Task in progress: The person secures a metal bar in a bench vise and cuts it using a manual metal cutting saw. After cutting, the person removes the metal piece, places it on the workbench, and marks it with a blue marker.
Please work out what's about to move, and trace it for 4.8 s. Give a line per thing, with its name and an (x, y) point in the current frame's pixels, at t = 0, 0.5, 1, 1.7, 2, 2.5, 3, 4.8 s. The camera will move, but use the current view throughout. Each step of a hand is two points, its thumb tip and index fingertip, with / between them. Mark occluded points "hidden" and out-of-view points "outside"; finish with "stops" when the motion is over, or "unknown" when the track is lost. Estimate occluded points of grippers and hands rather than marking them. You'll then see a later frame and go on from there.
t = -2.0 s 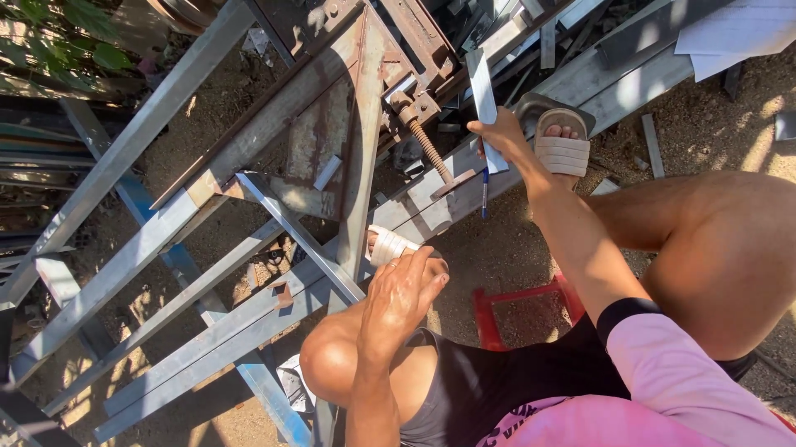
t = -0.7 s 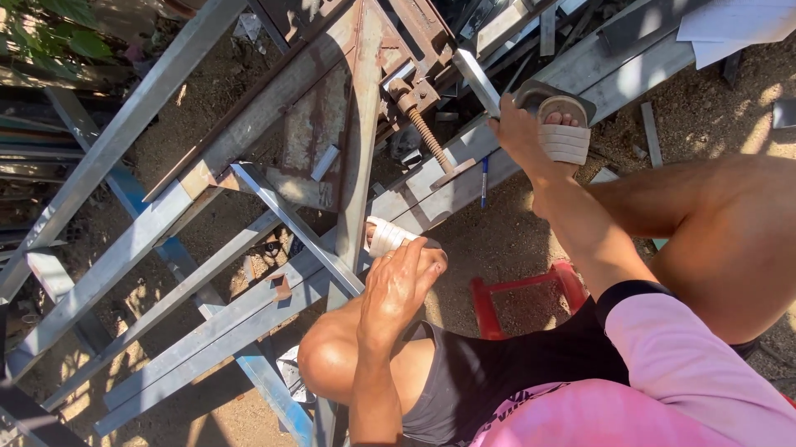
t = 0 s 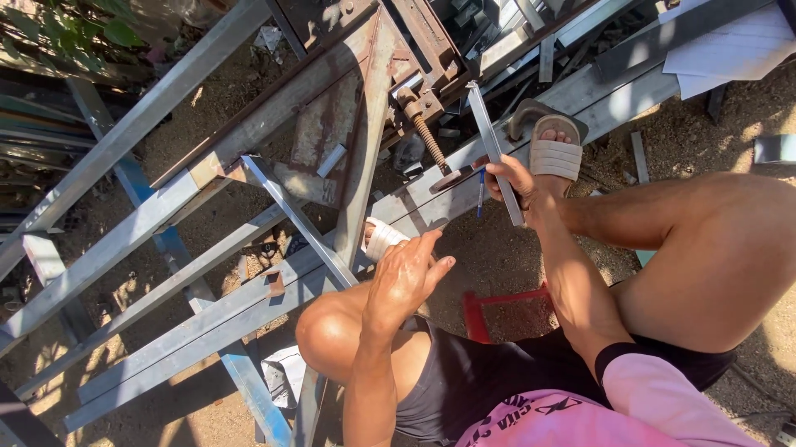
long rectangular steel tube: (495, 154) (457, 22) (487, 118) (499, 163) (496, 151) (487, 97) (487, 135) outside
left hand: (449, 261)/(438, 236) (452, 242)/(442, 224) (460, 245)/(449, 232) (459, 260)/(449, 242) (456, 255)/(443, 236) (456, 249)/(443, 234) (453, 254)/(442, 238) (418, 278)/(450, 254)
right hand: (484, 164)/(485, 166) (453, 34)/(461, 10) (482, 124)/(490, 113) (480, 154)/(486, 163) (480, 142)/(485, 153) (474, 86)/(474, 96) (481, 111)/(475, 124) outside

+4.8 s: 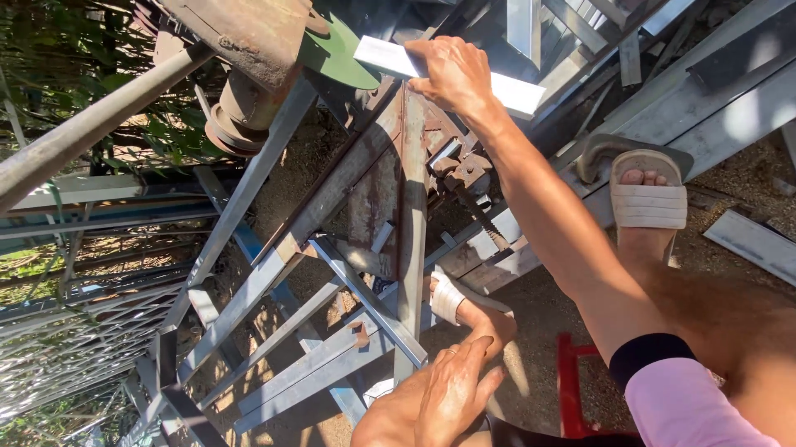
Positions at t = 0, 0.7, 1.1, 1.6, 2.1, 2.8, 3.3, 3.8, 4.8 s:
long rectangular steel tube: (449, 76) (464, 66) (460, 65) (444, 79) (453, 124) (455, 124) (470, 62) (459, 70) (467, 159)
left hand: (456, 396)/(490, 370) (477, 368)/(465, 310) (425, 324)/(495, 296) (534, 353)/(524, 310) (508, 347)/(536, 313) (481, 351)/(488, 346) (444, 350)/(469, 310) (508, 346)/(508, 283) (521, 373)/(511, 359)
right hand: (408, 81)/(409, 41) (426, 81)/(411, 76) (419, 82)/(404, 76) (434, 95)/(413, 96) (473, 120)/(427, 131) (471, 117)/(430, 131) (426, 71)/(411, 63) (403, 73)/(385, 67) (480, 145)/(443, 151)

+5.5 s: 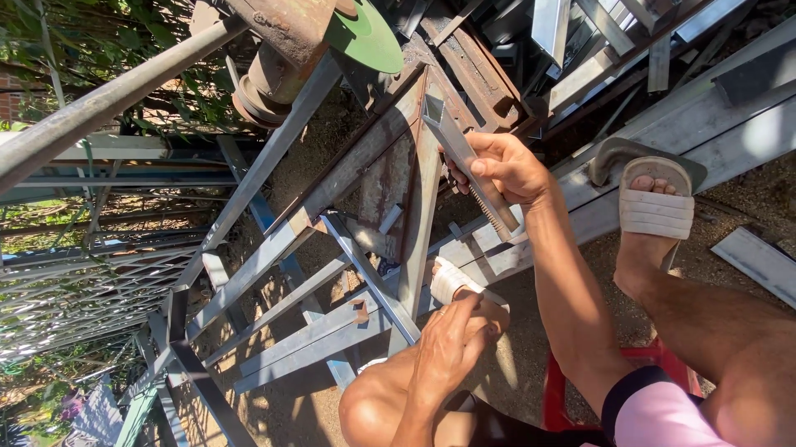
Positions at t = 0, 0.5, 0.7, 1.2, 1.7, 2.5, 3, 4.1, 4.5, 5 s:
long rectangular steel tube: (470, 168) (412, 219) (362, 181) (351, 123) (349, 142) (479, 72) (482, 68) (487, 68) (464, 105) (466, 136)
left hand: (484, 329)/(477, 311) (410, 285)/(383, 255) (349, 245)/(329, 216) (334, 175)/(314, 141) (335, 192)/(319, 162) (447, 335)/(430, 301) (468, 325)/(454, 288) (473, 326)/(461, 288) (474, 327)/(463, 288) (471, 334)/(464, 295)
right hand: (471, 168)/(447, 157) (390, 213)/(401, 213) (348, 171)/(360, 166) (346, 99)/(356, 100) (347, 120)/(359, 115) (442, 77)/(449, 39) (440, 78)/(439, 36) (436, 71)/(428, 66) (461, 89)/(437, 100) (476, 122)/(444, 141)

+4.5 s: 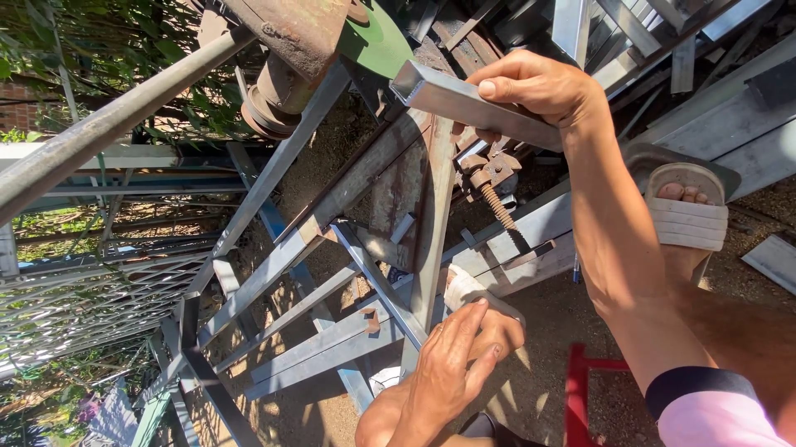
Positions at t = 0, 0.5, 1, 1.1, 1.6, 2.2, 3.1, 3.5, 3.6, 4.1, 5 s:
long rectangular steel tube: (483, 109) (486, 141) (519, 224) (529, 244) (529, 321) (544, 290) (519, 360) (541, 442) (541, 446) outside (390, 279)
short steel template piece: hidden hidden hidden hidden (390, 403) (390, 403) outside (467, 440) (471, 443) (464, 424) (376, 247)
left hand: (495, 346)/(482, 304) (492, 353)/(484, 311) (494, 373)/(486, 335) (500, 397)/(494, 357) (482, 422)/(466, 373) outside outside outside/(446, 432) outside/(448, 436) outside/(442, 446) (383, 272)/(358, 268)
right hand: (480, 93)/(452, 105) (496, 128)/(460, 148) (504, 223)/(502, 213) (508, 254)/(503, 245) (500, 364)/(498, 318) (543, 324)/(548, 333) (503, 403)/(485, 374) outside outside outside (478, 308)/(482, 279)

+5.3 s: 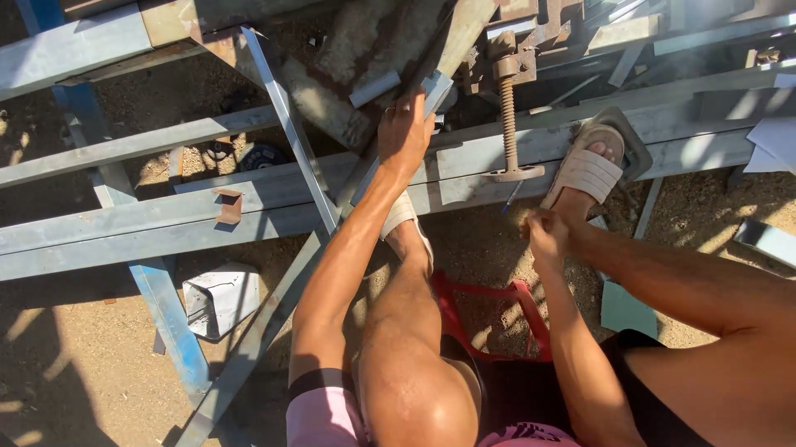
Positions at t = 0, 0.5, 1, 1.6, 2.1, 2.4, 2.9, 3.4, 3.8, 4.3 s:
short steel template piece: (432, 93) (418, 90) (416, 94) (414, 95) (417, 90) (419, 92) (419, 92) (419, 86) (429, 89) (433, 88)
blue marker pen: (512, 196) (509, 211) (505, 226) (449, 237) (449, 212) (459, 201) (475, 186) (455, 164) (428, 136) (409, 135)
blue marker cap: (526, 186) (521, 199) (516, 212) (449, 223) (442, 194) (448, 177) (503, 174) (473, 175) (439, 152) (414, 143)
left hand: (432, 117)/(421, 93) (432, 100)/(397, 81) (423, 94)/(402, 89) (422, 97)/(401, 87) (433, 87)/(398, 71) (439, 164)/(444, 155) (429, 191)/(428, 223) (416, 87)/(410, 92) (425, 101)/(415, 86) (418, 94)/(420, 80)
right hand: (532, 213)/(534, 210) (517, 184)/(526, 181) (502, 222)/(507, 226) (449, 244)/(452, 243) (452, 217)/(451, 204) (462, 200)/(449, 195) (490, 180)/(493, 181) (447, 165)/(442, 161) (425, 143)/(420, 128) (407, 130)/(402, 115)

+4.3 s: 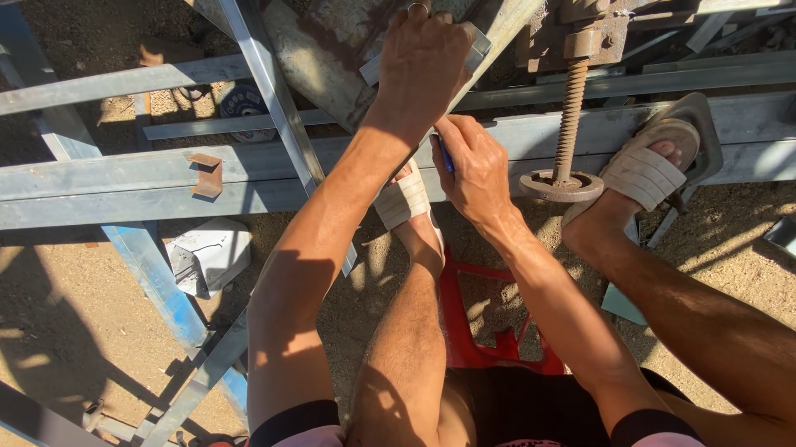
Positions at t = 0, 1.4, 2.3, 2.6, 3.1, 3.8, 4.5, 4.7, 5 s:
long rectangular steel tube: (429, 107) (429, 109) (434, 107) (422, 107) (419, 115) (413, 126) (430, 117) stops
short steel template piece: (473, 52) (473, 53) (481, 49) (471, 51) (468, 63) (456, 69) (468, 61) stops
blue marker pen: (442, 147) (446, 141) (497, 187) (486, 194) (491, 205) (498, 227) (467, 169) (442, 156) (432, 150)
blue marker cap: (448, 161) (451, 156) (514, 181) (499, 188) (498, 186) (316, 140) hidden hidden hidden
left hand: (453, 64)/(459, 47) (457, 70)/(462, 44) (466, 72)/(468, 40) (449, 71)/(454, 51) (495, 103)/(459, 77) (295, 114)/(322, 130) (459, 59)/(446, 56) (460, 64)/(447, 51) (462, 66)/(446, 48)
right hand: (438, 135)/(433, 115) (440, 132)/(438, 108) (484, 182)/(486, 187) (478, 191)/(478, 195) (481, 200)/(479, 218) (479, 226)/(486, 232) (456, 165)/(452, 144) (434, 145)/(427, 128) (431, 134)/(427, 114)

